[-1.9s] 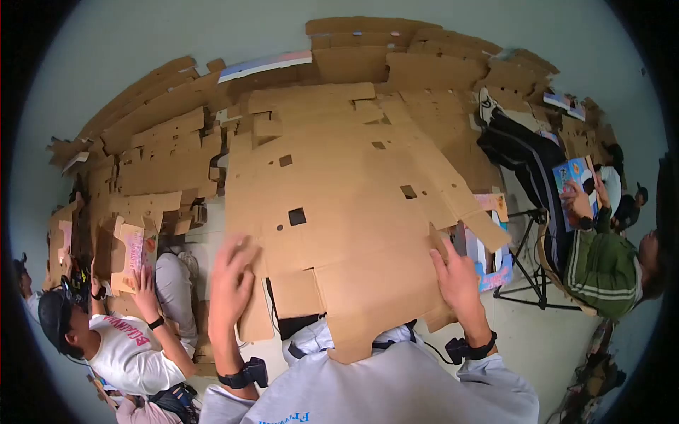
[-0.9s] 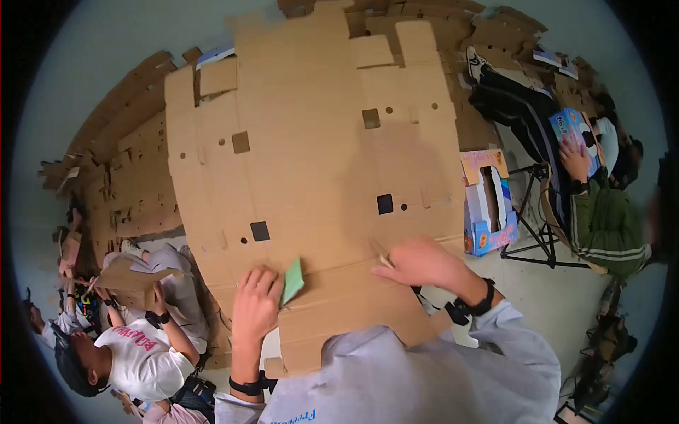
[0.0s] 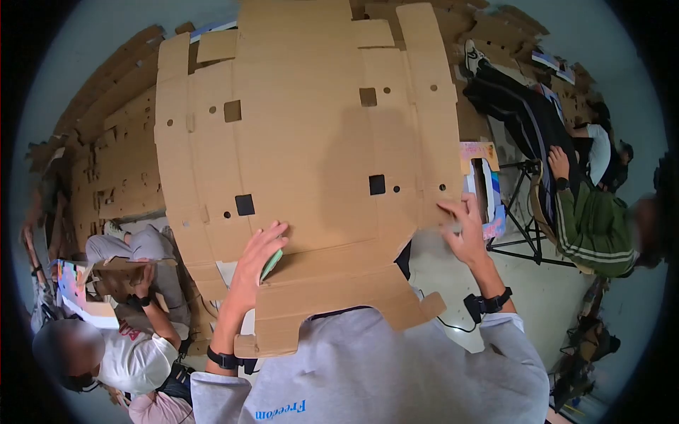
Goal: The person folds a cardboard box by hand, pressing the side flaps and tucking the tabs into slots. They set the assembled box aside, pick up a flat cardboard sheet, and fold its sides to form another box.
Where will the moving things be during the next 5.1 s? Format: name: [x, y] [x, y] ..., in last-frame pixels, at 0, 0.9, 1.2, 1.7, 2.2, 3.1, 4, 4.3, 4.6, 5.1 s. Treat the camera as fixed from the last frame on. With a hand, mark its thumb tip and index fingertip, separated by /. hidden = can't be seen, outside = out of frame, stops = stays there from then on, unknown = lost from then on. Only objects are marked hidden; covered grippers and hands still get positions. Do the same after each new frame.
printed cardboard peach box: [302, 154] [307, 159] [301, 160] [318, 157] [320, 162] [338, 167] [348, 164] [348, 165] [361, 158] [362, 153]
left hand: [296, 281]/[287, 240] [230, 265]/[198, 230] [207, 274]/[182, 245] [326, 272]/[333, 249] [319, 270]/[332, 255] [310, 303]/[334, 284] [316, 267]/[268, 232] [311, 263]/[285, 220] [308, 246]/[282, 201] [303, 240]/[276, 196]
right hand: [445, 220]/[445, 192] [379, 211]/[404, 151] [379, 216]/[408, 160] [382, 218]/[405, 160] [386, 210]/[405, 161] [396, 216]/[410, 176] [449, 212]/[441, 198] [444, 214]/[443, 192] [444, 220]/[451, 198] [442, 216]/[444, 198]

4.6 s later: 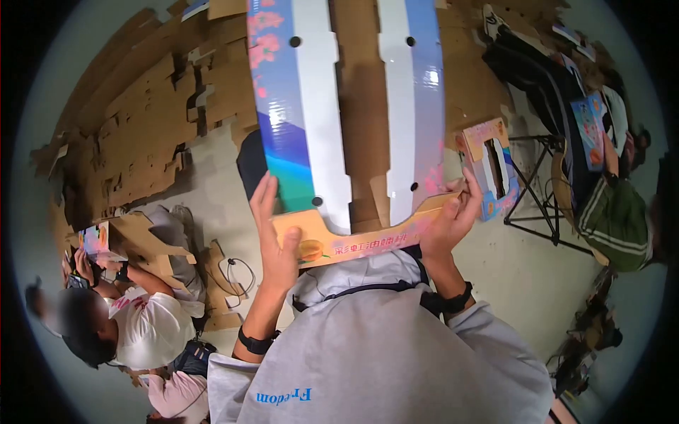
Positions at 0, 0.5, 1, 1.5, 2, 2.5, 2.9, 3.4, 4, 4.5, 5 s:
printed cardboard peach box: [355, 127] [357, 122] [352, 125] [354, 121] [362, 118] [350, 145] [339, 163] [335, 149] [320, 164] [317, 149] [327, 149]
left hand: [296, 227]/[273, 178] [291, 221]/[266, 173] [272, 239]/[260, 184] [284, 220]/[270, 174] [297, 217]/[282, 166] [308, 226]/[263, 178] [313, 246]/[313, 221] [341, 265]/[331, 263] [295, 91]/[281, 46] [255, 72]/[250, 80] [210, 78]/[224, 75]
right hand: [452, 197]/[462, 172] [451, 193]/[454, 172] [453, 195]/[450, 177] [443, 168]/[439, 157] [447, 170]/[442, 148] [435, 201]/[436, 185] [382, 226]/[385, 211] [360, 251]/[377, 251] [344, 71]/[347, 34] [345, 63]/[358, 59] [385, 33]/[375, 33]

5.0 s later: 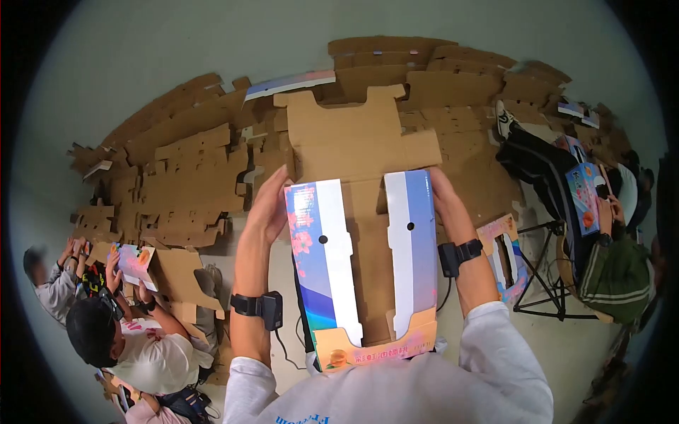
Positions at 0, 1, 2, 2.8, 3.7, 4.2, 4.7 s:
printed cardboard peach box: [366, 244] [369, 272] [367, 272] [367, 275] [369, 268] [367, 270] [362, 273]
left hand: [286, 172]/[294, 171] [297, 199]/[315, 181] [284, 197]/[302, 180] [298, 235]/[293, 244] [301, 213]/[293, 223] [363, 272]/[365, 257] [355, 273]/[356, 264]
right hand: [416, 153]/[408, 151] [430, 177]/[433, 177] [420, 177]/[418, 167] [420, 179]/[418, 167] [422, 179]/[422, 167] [369, 288]/[372, 275] [375, 292]/[386, 287]

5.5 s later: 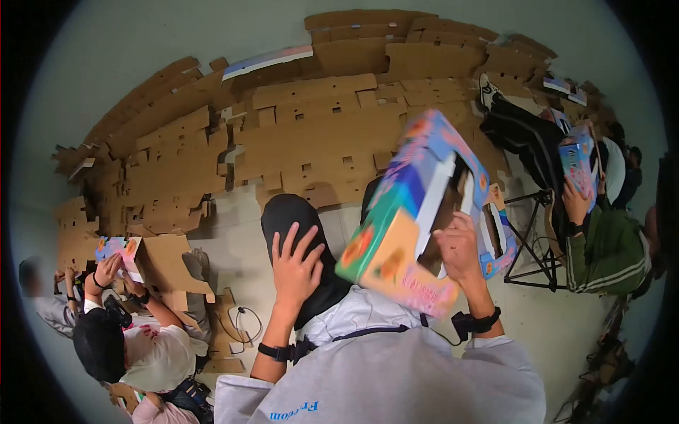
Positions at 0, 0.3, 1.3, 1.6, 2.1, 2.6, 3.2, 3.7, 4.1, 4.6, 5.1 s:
printed cardboard peach box: [419, 212] [436, 240] [495, 233] stops
printed cardboard peach box: [324, 138] [324, 138] [324, 138] [324, 138] [324, 138] [312, 114] [288, 70] [284, 146] [319, 200] [344, 196] [343, 203]
left hand: [317, 261]/[321, 250] [314, 259]/[318, 251] [310, 261]/[313, 254] [307, 257]/[307, 250] [308, 205]/[302, 200] [267, 213]/[265, 217] [266, 162]/[270, 170] [392, 225]/[381, 254] [491, 304]/[453, 342] [310, 250]/[308, 245] [261, 298]/[297, 271]
right hand: [432, 235]/[445, 247] [462, 252]/[449, 237] [448, 239]/[454, 236] [447, 213]/[444, 205] [422, 208]/[438, 183] [438, 211]/[451, 187] [432, 205]/[443, 185] [326, 251]/[338, 210] [335, 220]/[377, 184] [422, 224]/[423, 219] [405, 287]/[404, 280]

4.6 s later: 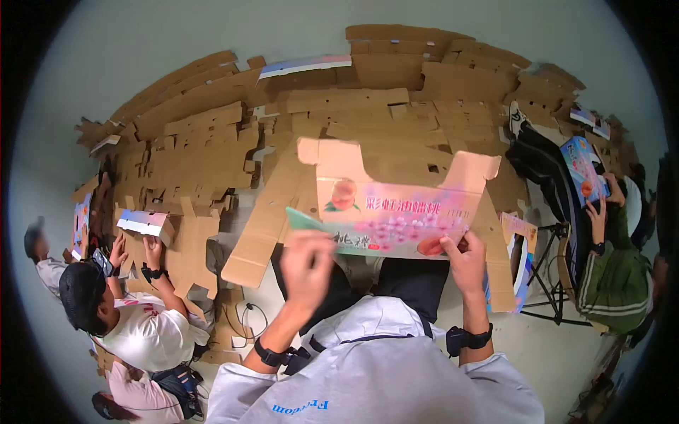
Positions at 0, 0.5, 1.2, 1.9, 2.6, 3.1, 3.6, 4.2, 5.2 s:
printed cardboard peach box: [371, 201] [382, 207] [348, 213] [353, 213] [343, 217] [345, 212] [359, 217] [393, 224] [400, 210]
left hand: [332, 249]/[331, 244] [278, 287]/[315, 268] [276, 282]/[305, 305] [293, 284]/[316, 302] [303, 284]/[324, 304] [242, 276]/[240, 267] [282, 316]/[246, 268] [376, 304]/[382, 294] [364, 321]/[360, 316]
right hand: [440, 238]/[442, 234] [417, 297]/[416, 290] [470, 297]/[466, 272] [464, 299]/[461, 278] [419, 306]/[433, 299] [405, 284]/[404, 254] [417, 284]/[437, 229] [428, 287]/[456, 256] [438, 281]/[449, 267]

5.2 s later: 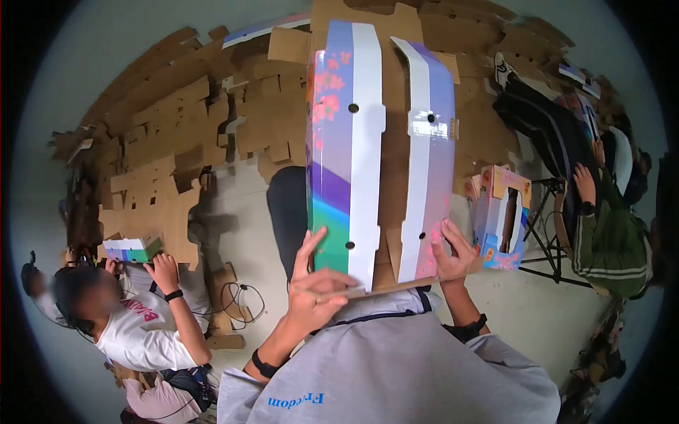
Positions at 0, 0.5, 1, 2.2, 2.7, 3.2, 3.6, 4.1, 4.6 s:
printed cardboard peach box: [382, 164] [359, 161] [359, 160] [358, 168] [346, 190] [352, 209] [359, 226] [348, 223] [352, 215]
left hand: [352, 296]/[348, 287] [301, 254]/[278, 228] [299, 258]/[290, 230] [293, 248]/[289, 235] [350, 267]/[353, 256] [356, 295]/[340, 293] [315, 143]/[296, 104] [221, 132]/[228, 126] [263, 118]/[264, 91]
right hand: [432, 241]/[442, 225] [466, 223]/[441, 211] [441, 232]/[436, 210] [422, 225]/[428, 207] [377, 259]/[381, 252] [375, 288]/[387, 285] [380, 144]/[392, 109] [433, 104]/[428, 101] [408, 77]/[392, 65]

